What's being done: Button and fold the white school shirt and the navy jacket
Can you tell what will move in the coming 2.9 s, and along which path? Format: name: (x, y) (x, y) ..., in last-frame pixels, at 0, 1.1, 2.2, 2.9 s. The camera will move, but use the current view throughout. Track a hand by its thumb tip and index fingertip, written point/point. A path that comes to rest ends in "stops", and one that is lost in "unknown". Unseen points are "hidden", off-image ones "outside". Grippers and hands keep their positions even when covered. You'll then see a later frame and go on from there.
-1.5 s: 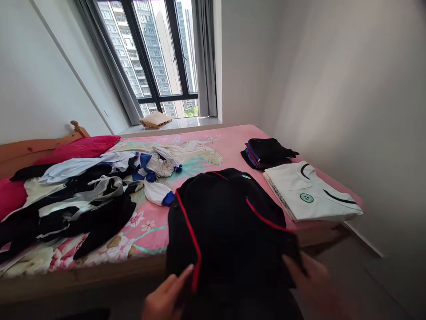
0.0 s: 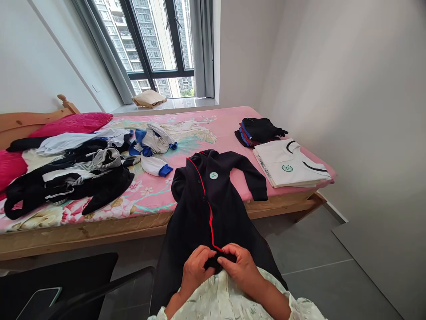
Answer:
left hand: (206, 264)/(216, 257) (213, 268)/(217, 246) (215, 265)/(217, 247) (176, 248)/(172, 230)
right hand: (221, 258)/(220, 258) (226, 265)/(222, 265) (223, 264)/(224, 267) (256, 244)/(250, 228)

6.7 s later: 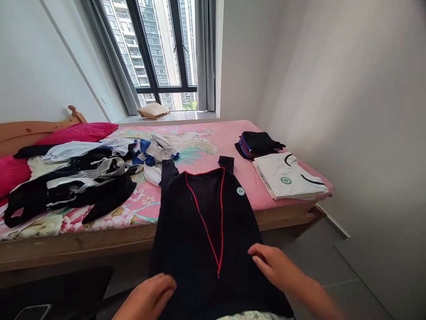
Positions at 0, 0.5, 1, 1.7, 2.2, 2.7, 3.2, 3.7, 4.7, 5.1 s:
right hand: (257, 260)/(250, 258) (219, 254)/(221, 257) (229, 258)/(231, 261) (221, 252)/(221, 262) (221, 258)/(220, 261) (223, 252)/(222, 258) (213, 232)/(219, 228) (216, 230)/(220, 228) (215, 229)/(213, 230) (214, 233)/(214, 232)

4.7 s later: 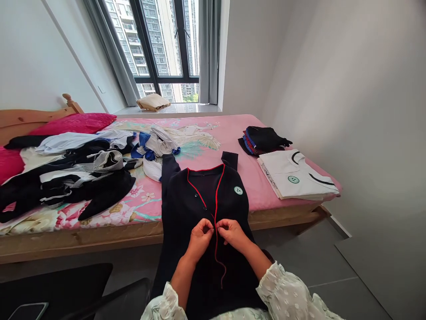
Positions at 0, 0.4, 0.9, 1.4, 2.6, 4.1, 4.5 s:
left hand: (213, 230)/(212, 230) (213, 230)/(209, 228) (213, 229)/(209, 228) (217, 266)/(213, 261) (207, 206)/(202, 204) (205, 206)/(204, 208) (204, 210)/(206, 207)
right hand: (218, 229)/(215, 229) (216, 233)/(217, 232) (219, 228)/(218, 230) (239, 240)/(237, 234) (215, 213)/(218, 211) (213, 215)/(208, 209) (213, 214)/(208, 207)

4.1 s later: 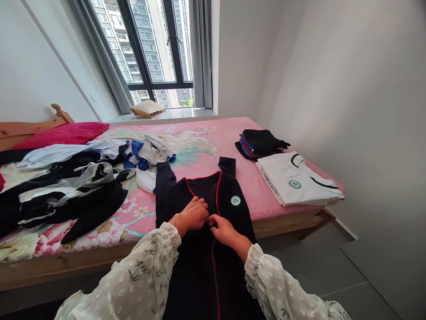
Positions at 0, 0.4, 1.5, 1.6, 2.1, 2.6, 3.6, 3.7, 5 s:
left hand: (203, 220)/(203, 222) (203, 224)/(205, 221) (204, 216)/(207, 215) (206, 228)/(206, 229) (218, 288)/(218, 297) (207, 245)/(212, 245) (210, 244)/(210, 245) stops
right hand: (213, 229)/(207, 222) (213, 228)/(207, 220) (222, 233)/(224, 230) (222, 227)/(224, 230) (215, 227)/(216, 230) (216, 247)/(220, 238) (220, 246)/(217, 245) (219, 243)/(217, 243) (219, 246)/(218, 247)

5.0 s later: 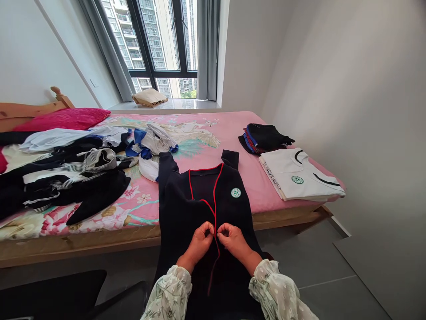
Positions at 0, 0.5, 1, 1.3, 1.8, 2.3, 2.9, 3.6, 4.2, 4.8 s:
navy jacket with red trim: (208, 236) (207, 235) (207, 234) (207, 235) (206, 235) (206, 236) (206, 237) (206, 238) (205, 234) (204, 222)
left hand: (213, 234)/(212, 235) (214, 230)/(206, 230) (215, 233)/(208, 230) (215, 233)/(207, 231) (213, 234)/(206, 233) (213, 236)/(210, 236) (214, 240)/(211, 238) (214, 239)/(211, 234) (212, 233)/(210, 235) (191, 189)/(186, 187)
right hand: (219, 234)/(218, 235) (218, 235)/(216, 232) (217, 234)/(216, 230) (218, 240)/(216, 230) (217, 232)/(220, 239) (216, 231)/(219, 237) (218, 240)/(218, 241) (217, 233)/(217, 237) (217, 214)/(218, 211) (217, 214)/(218, 217)

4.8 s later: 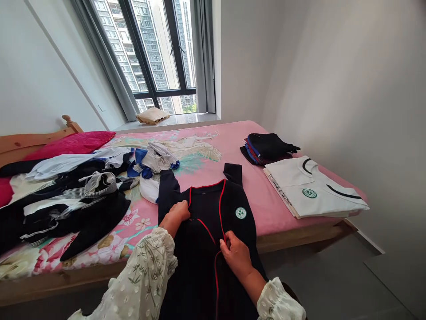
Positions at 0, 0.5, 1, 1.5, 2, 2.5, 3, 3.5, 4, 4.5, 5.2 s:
navy jacket with red trim: (210, 251) (211, 246) (206, 250) (203, 256) (202, 258) (201, 253) (200, 242) (197, 238) (197, 236) (198, 242) (193, 273)
left hand: (193, 211)/(188, 208) (205, 215)/(206, 210) (208, 237)/(206, 235) (210, 237)/(207, 235) (207, 240)/(206, 236) (204, 230)/(204, 232) (201, 218)/(200, 215) (201, 215)/(198, 216) (200, 218)/(196, 216) (201, 217)/(199, 213) (181, 304)/(182, 307)
right hand: (223, 240)/(225, 243) (224, 239)/(227, 245) (214, 235)/(213, 239) (212, 238)/(213, 239) (214, 237)/(213, 239) (205, 214)/(215, 211) (209, 213)/(212, 217) (208, 215)/(205, 217) (205, 219)/(206, 221) (206, 212)/(205, 216) (206, 218)/(207, 219)

